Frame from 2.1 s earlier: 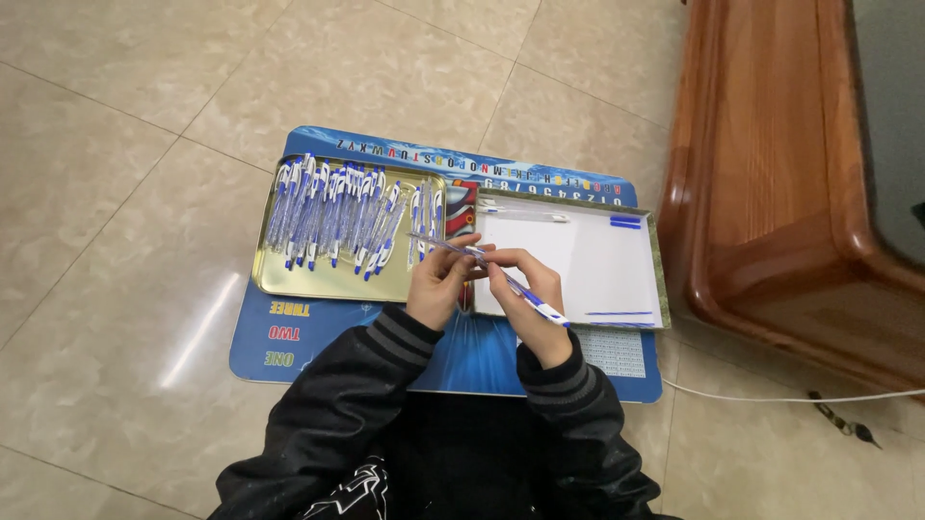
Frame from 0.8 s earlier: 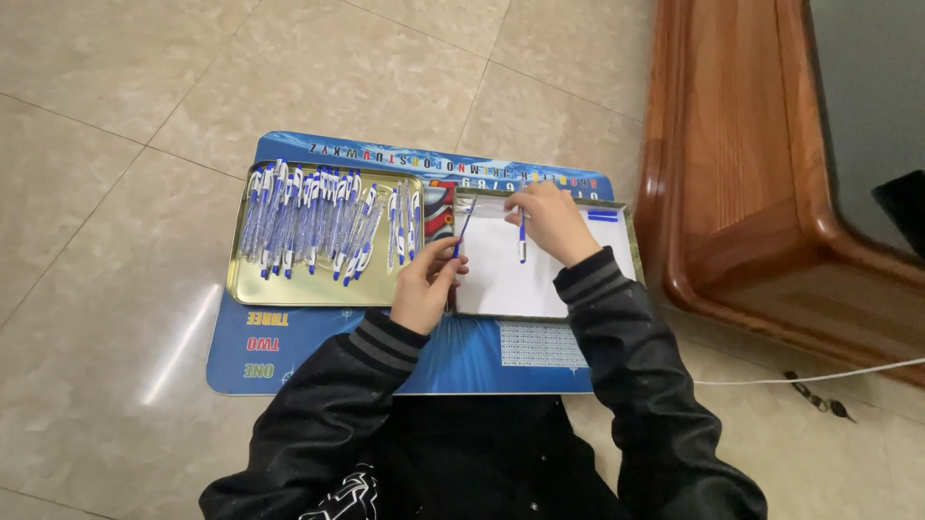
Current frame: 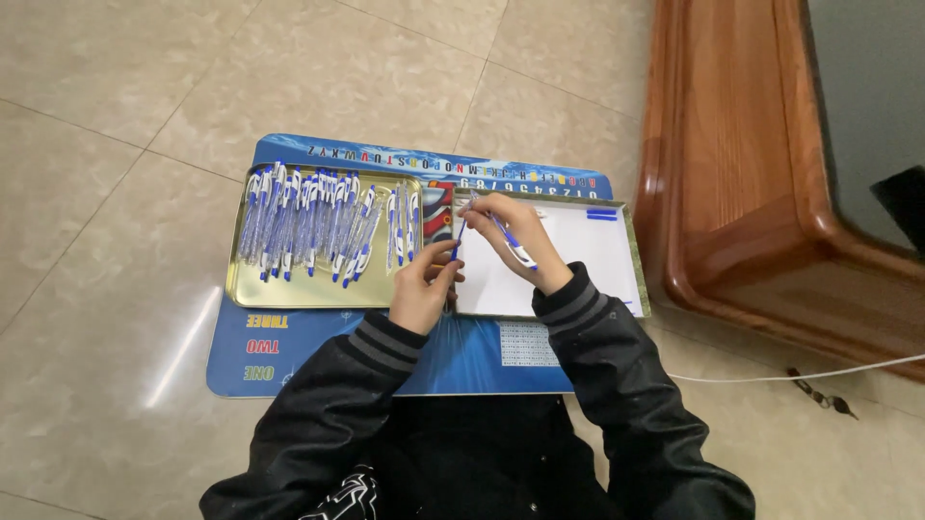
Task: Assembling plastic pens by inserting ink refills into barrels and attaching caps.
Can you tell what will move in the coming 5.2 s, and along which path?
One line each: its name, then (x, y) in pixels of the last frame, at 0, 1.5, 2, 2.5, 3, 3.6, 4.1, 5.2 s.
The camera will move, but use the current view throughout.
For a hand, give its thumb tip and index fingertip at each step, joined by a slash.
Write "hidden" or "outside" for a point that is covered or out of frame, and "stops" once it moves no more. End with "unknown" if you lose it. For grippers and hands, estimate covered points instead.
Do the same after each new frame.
blue and white ballpoint pen: (513, 243) (592, 256) (603, 288) (485, 267) (472, 265) (490, 292) (493, 293) (603, 247)
blue ink refill: (461, 230) (561, 226) (587, 301) hidden hidden hidden hidden hidden
small blue pen plunger: (454, 254) (459, 258) (452, 251) (448, 250) (450, 252) (451, 252) (460, 262) (595, 224)
left hand: (455, 265)/(457, 243) (461, 266)/(467, 246) (454, 257)/(458, 242) (452, 256)/(452, 241) (455, 258)/(455, 244) (454, 259)/(455, 243) (450, 252)/(448, 245) (494, 316)/(482, 307)
right hand: (464, 214)/(462, 215) (540, 220)/(540, 219) (577, 277)/(581, 276) (475, 262)/(480, 254) (473, 241)/(460, 237) (483, 293)/(480, 283) (470, 284)/(470, 283) (595, 230)/(593, 225)

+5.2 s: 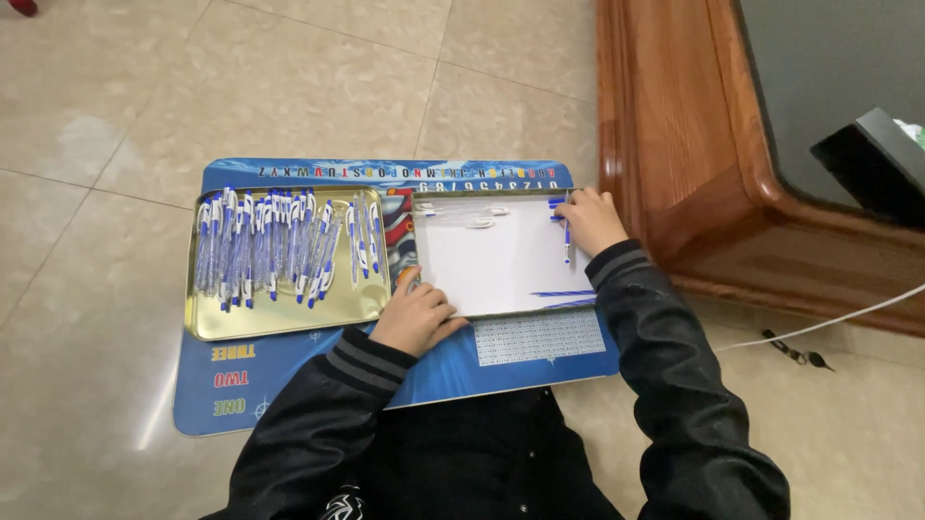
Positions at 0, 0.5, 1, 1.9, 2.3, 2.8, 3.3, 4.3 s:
blue and white ballpoint pen: (568, 238) (556, 223) (543, 242) (511, 255) (474, 277) (471, 273) (469, 278) (570, 234)
clear pen barrel with white clip: hidden hidden (351, 224) (384, 223) (392, 228) (391, 231) (379, 223) (344, 206)
small blue pen plunger: hidden hidden hidden (423, 258) (425, 257) (426, 255) (428, 254) (557, 204)
left hand: (466, 320)/(453, 312) (462, 326)/(440, 317) (373, 250)/(361, 228) (410, 236)/(402, 224) (412, 241)/(421, 218) (410, 241)/(417, 219) (403, 237)/(413, 224) (361, 221)/(368, 209)
right hand: (558, 223)/(556, 218) (552, 204)/(559, 198) (521, 219)/(515, 211) (468, 237)/(461, 229) (428, 251)/(423, 241) (427, 248)/(419, 241) (430, 246)/(424, 261) (565, 212)/(570, 211)

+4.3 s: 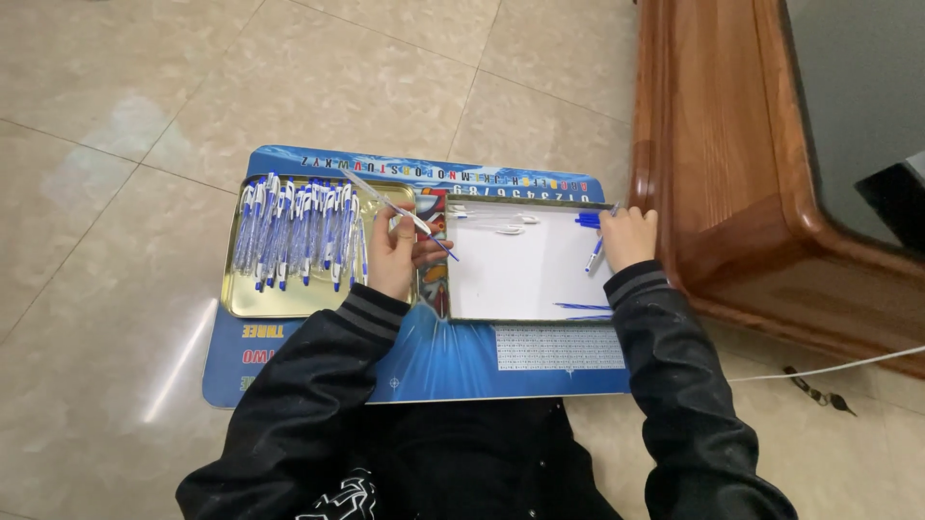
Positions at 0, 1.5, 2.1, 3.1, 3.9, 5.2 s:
blue and white ballpoint pen: (600, 248) (584, 310) (575, 300) (497, 301) (518, 250) (481, 230)
clear pen barrel with white clip: (387, 201) (409, 225) hidden (459, 246) (482, 204) (473, 200)
blue ink refill: (445, 248) (569, 290) hidden hidden hidden hidden
left hand: (403, 216)/(409, 205) (433, 231)/(434, 229) (483, 282)/(491, 276) (479, 269)/(459, 271) (469, 269)/(465, 243) (404, 244)/(399, 239)
right hand: (597, 227)/(603, 226) (565, 295)/(559, 284) (542, 283)/(533, 270) (456, 301)/(455, 299) (484, 217)/(481, 206) (480, 204)/(480, 194)

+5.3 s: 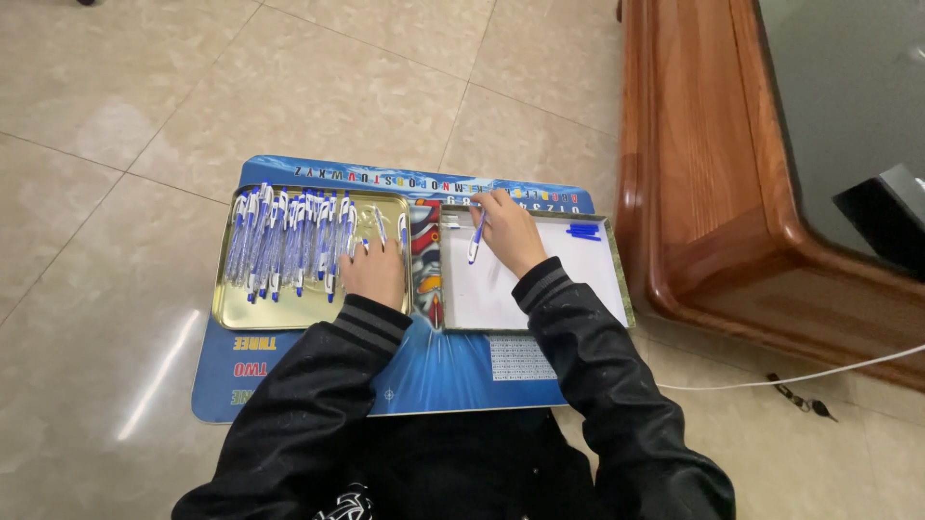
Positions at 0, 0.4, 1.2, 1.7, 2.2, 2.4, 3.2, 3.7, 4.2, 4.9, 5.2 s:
blue and white ballpoint pen: (477, 237) (490, 253) (513, 260) (518, 276) (509, 304) (502, 309) (654, 343) (646, 356) (641, 348) (656, 345) (616, 355)
clear pen with blue refill: (380, 227) (362, 244) (464, 234) (422, 231) (431, 248) (424, 258) (192, 279) (194, 274) (202, 275) (167, 266) (379, 250)
left hand: (398, 257)/(392, 250) (402, 269)/(394, 246) (450, 258)/(456, 241) (440, 245)/(438, 236) (459, 265)/(462, 250) (451, 276)/(455, 262) (195, 308)/(218, 314) (201, 305)/(215, 304) (208, 304)/(212, 306) (183, 304)/(192, 295) (408, 272)/(407, 255)
right hand: (471, 209)/(472, 202) (468, 219)/(465, 216) (483, 216)/(471, 203) (464, 254)/(453, 246) (468, 274)/(470, 267) (459, 281)/(460, 276) (647, 311)/(627, 329) (630, 337)/(617, 348) (627, 331)/(615, 342) (658, 321)/(658, 329) (590, 300)/(567, 282)

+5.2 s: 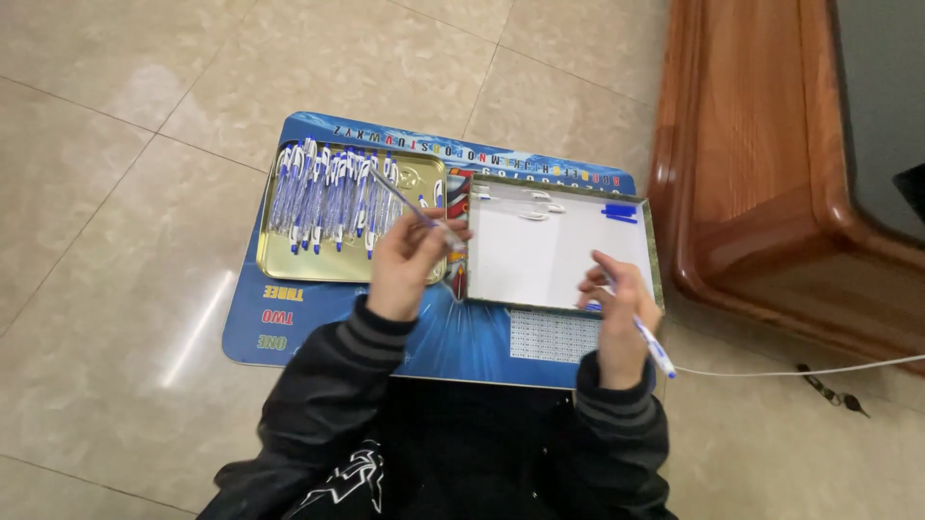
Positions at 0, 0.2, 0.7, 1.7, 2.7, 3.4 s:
blue and white ballpoint pen: (645, 335) (553, 316) (543, 313) (564, 304) (624, 241) (541, 264)
clear pen with blue refill: (412, 207) (458, 228) (469, 245) (473, 231) (435, 217) (478, 197)
small blue pen plunger: hidden hidden hidden (521, 260) (619, 218) (622, 212)
left hand: (440, 231)/(439, 215) (489, 243)/(486, 228) (494, 252)/(498, 230) (485, 239)/(493, 228) (421, 215)/(427, 206) (490, 208)/(493, 203)
right hand: (624, 277)/(600, 258) (510, 270)/(514, 260) (506, 263)/(503, 257) (534, 259)/(519, 274) (632, 230)/(627, 224) (510, 242)/(510, 243)

